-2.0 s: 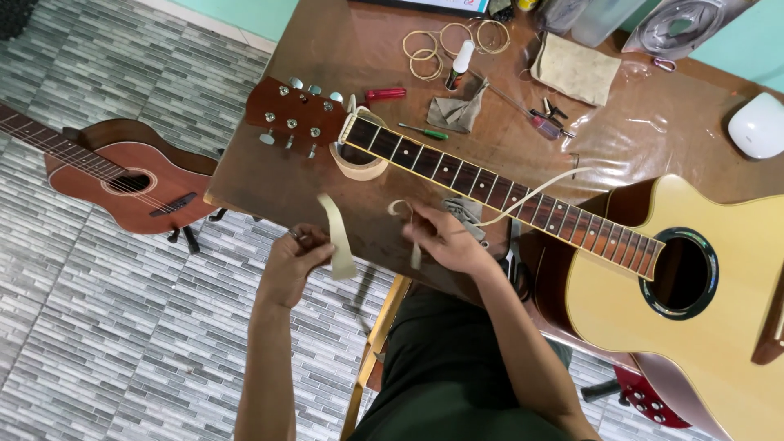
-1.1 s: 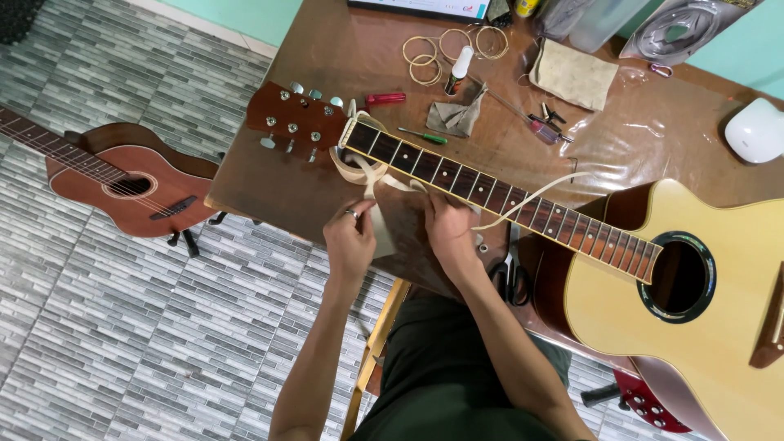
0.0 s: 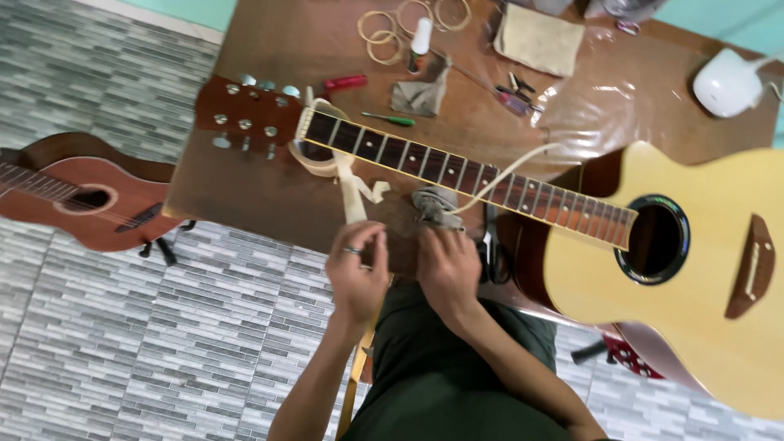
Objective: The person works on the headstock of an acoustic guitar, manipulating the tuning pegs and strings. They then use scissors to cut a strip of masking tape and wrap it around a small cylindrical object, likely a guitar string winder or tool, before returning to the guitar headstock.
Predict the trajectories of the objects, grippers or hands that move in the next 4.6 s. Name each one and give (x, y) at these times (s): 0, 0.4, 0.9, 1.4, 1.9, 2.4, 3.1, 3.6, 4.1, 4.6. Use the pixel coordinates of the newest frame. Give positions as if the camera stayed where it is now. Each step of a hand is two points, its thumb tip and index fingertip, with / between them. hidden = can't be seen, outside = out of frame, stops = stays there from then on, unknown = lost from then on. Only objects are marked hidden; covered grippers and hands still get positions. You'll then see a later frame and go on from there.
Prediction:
long thin strip of masking tape: (500, 176) (500, 176) (500, 176) (512, 173) (491, 192) (477, 211) (491, 247) (506, 266) (554, 312) (529, 317)
small metal cylindrical socket: hidden hidden (450, 253) (417, 239) hidden hidden (493, 226) (517, 307) (542, 348) (553, 348)
left hand: (382, 231)/(383, 227) (446, 253)/(453, 237) (448, 267)/(445, 253) (422, 250)/(418, 234) (492, 198)/(485, 176) (520, 193)/(523, 179) (492, 233)/(502, 225) (530, 323)/(541, 303) (557, 365)/(560, 348) (559, 361)/(564, 345)
right hand: (422, 238)/(420, 226) (457, 235)/(463, 232) (456, 254)/(453, 261) (483, 210)/(481, 206) (475, 241)/(480, 234) (468, 243)/(476, 240) (511, 301)/(507, 295) (568, 307)/(549, 289) (627, 329)/(608, 325) (577, 353)/(569, 339)

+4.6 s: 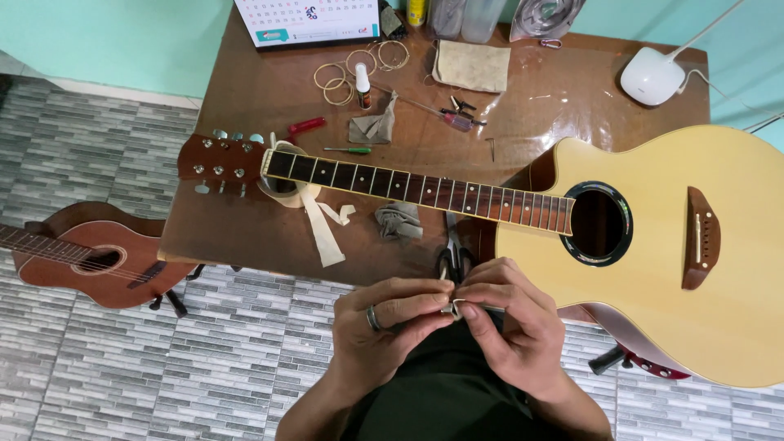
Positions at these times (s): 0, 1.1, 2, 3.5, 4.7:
long thin strip of masking tape: (451, 294) (439, 277) (440, 265) (470, 286) (449, 263)
small metal cylindrical socket: (450, 309) (441, 302) hidden (430, 277) (434, 281)
left hand: (457, 320)/(446, 300) (449, 315)/(442, 293) (453, 303)/(442, 290) (430, 289)/(419, 278) (438, 290)/(428, 277)
right hand: (460, 306)/(458, 298) (450, 308)/(444, 299) (449, 303)/(445, 299) (437, 290)/(436, 272) (444, 289)/(440, 279)

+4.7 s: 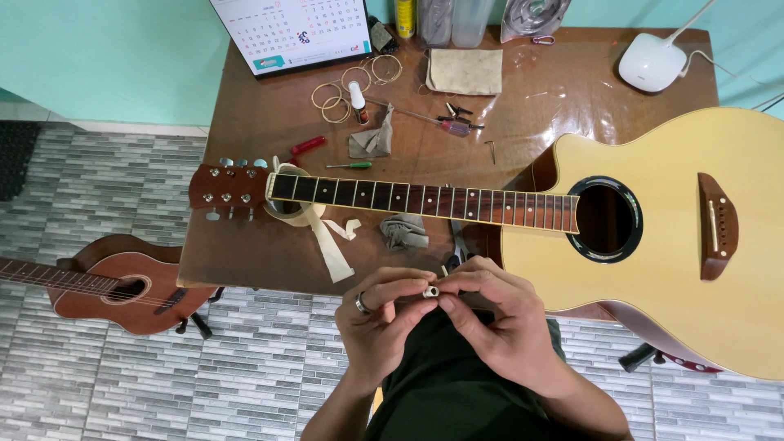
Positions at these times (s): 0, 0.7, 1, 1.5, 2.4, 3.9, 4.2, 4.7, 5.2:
long thin strip of masking tape: (445, 273) (444, 263) (442, 260) (455, 253) (459, 255) (468, 261) (468, 262) (461, 267) (469, 249)
small metal cylindrical socket: (431, 292) (433, 292) (433, 289) (435, 300) (432, 297) (434, 318) (435, 326) (436, 317) (439, 302)
left hand: (438, 300)/(425, 289) (437, 300)/(427, 302) (438, 297)/(427, 285) (441, 309)/(425, 301) (441, 306)/(417, 293) (444, 320)/(436, 305) (448, 331)/(435, 313) (454, 325)/(433, 307) (448, 310)/(444, 286)
right hand: (441, 300)/(437, 290) (443, 301)/(437, 285) (442, 298)/(436, 283) (445, 312)/(439, 298) (447, 301)/(444, 292) (447, 324)/(446, 314) (451, 332)/(447, 321) (449, 325)/(445, 312) (448, 307)/(451, 299)

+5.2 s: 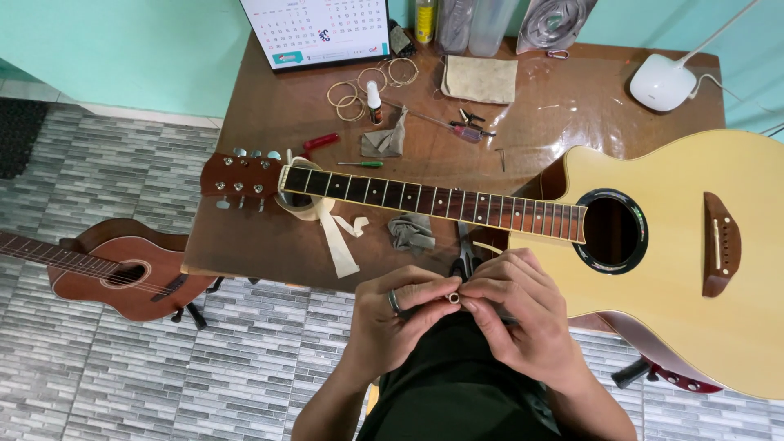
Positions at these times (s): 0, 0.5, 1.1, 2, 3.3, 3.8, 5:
long thin strip of masking tape: (485, 247) (446, 295) (479, 354) (467, 340) (443, 354) (440, 347) (453, 341)
small metal cylindrical socket: (453, 298) (441, 300) (451, 323) (477, 298) (472, 301) (470, 291) (462, 287)
left hand: (460, 307)/(459, 282) (453, 304)/(435, 292) (463, 333)/(458, 312) (452, 333)/(446, 288) (471, 304)/(463, 298) (463, 294)/(461, 289) (459, 291)/(459, 277)
right hand: (463, 301)/(466, 295) (462, 312)/(458, 303) (492, 315)/(478, 292) (478, 311)/(487, 293) (476, 308)/(476, 292) (482, 301)/(471, 281) (469, 300)/(464, 281)

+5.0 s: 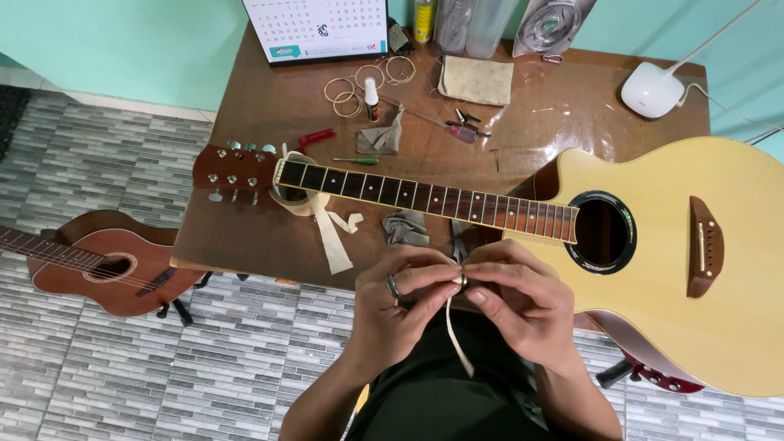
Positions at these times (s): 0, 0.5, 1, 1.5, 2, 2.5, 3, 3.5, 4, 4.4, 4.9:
long thin strip of masking tape: (452, 333) (468, 338) (439, 350) (446, 342) (453, 344) (445, 348) (426, 347) (434, 316) (433, 295) (436, 295) (437, 290)
left hand: (459, 285)/(460, 270) (461, 289)/(458, 274) (460, 288)/(460, 270) (462, 292)/(452, 261) (467, 294)/(453, 268) (464, 293)/(461, 279) (461, 293)/(456, 280) (455, 284)/(459, 272) (456, 282)/(451, 278) (462, 287)/(455, 280) (472, 295)/(457, 260)

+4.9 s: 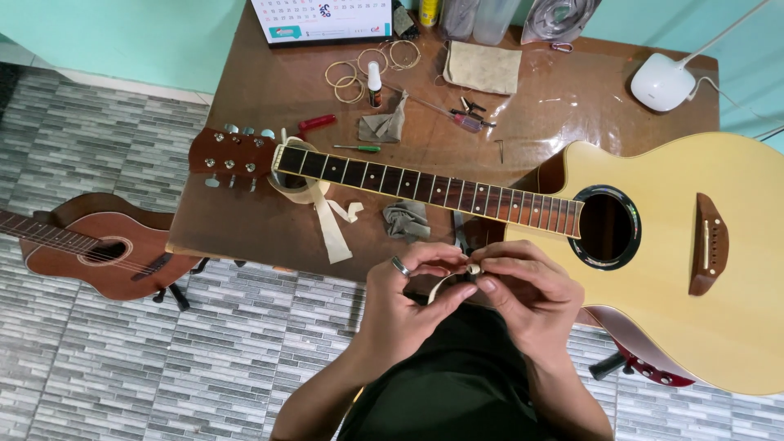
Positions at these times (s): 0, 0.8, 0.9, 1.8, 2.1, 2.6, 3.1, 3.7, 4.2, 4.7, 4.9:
long thin strip of masking tape: (440, 283) (423, 352) (443, 347) (440, 296) (431, 301) (468, 277) (449, 293) (468, 331) (462, 323) (447, 333) (445, 328)
small metal cylindrical socket: (473, 269) (478, 264) (479, 266) (482, 272) (480, 273) (475, 277) (479, 273) (483, 279) (475, 287) stops
left hand: (475, 289)/(461, 253) (473, 274)/(460, 263) (472, 280)/(461, 268) (474, 278)/(464, 280) (469, 276)/(465, 281) (471, 285)/(461, 285) (471, 295)/(456, 261) (476, 293)/(474, 266) (477, 287)/(473, 272) (471, 292)/(471, 286) (467, 287)/(473, 280)
right hand: (478, 279)/(482, 267) (473, 277)/(486, 264) (474, 278)/(487, 267) (482, 282)/(492, 269) (481, 285)/(490, 269) (482, 285)/(485, 269) (485, 276)/(479, 262) (490, 286)/(486, 268) (479, 289)/(481, 279) (475, 297)/(476, 282) (469, 297)/(476, 276)

